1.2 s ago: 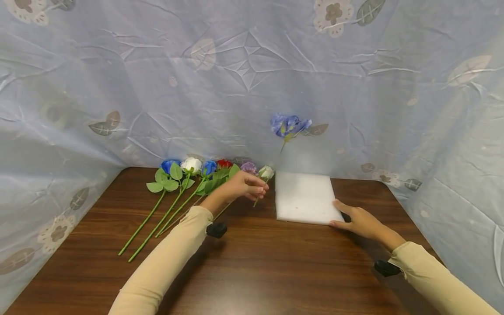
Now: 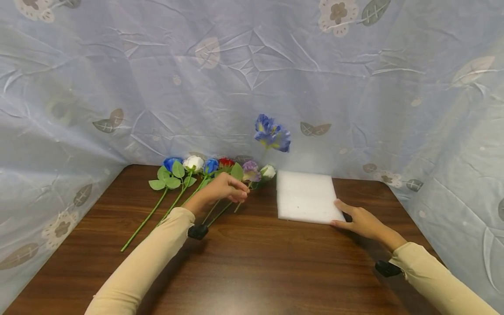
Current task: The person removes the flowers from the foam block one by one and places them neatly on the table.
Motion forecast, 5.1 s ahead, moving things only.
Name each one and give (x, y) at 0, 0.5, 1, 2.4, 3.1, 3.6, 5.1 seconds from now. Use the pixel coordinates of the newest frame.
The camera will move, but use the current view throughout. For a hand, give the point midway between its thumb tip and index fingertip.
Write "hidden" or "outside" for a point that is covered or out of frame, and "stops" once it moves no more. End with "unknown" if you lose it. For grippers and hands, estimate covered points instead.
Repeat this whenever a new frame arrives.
blue iris flower: (261, 159) (259, 167) (260, 180) (257, 192) (250, 190) (255, 193) (245, 189)
left hand: (247, 193) (242, 198) (237, 208) (238, 218) (229, 210) (237, 214) (233, 206)

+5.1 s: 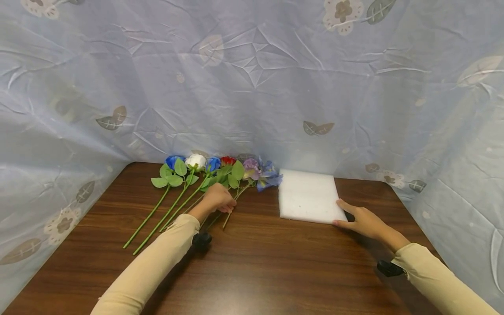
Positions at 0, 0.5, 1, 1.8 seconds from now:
blue iris flower: (247, 187) (256, 190) stops
left hand: (235, 205) (242, 208) (243, 210) (246, 211)

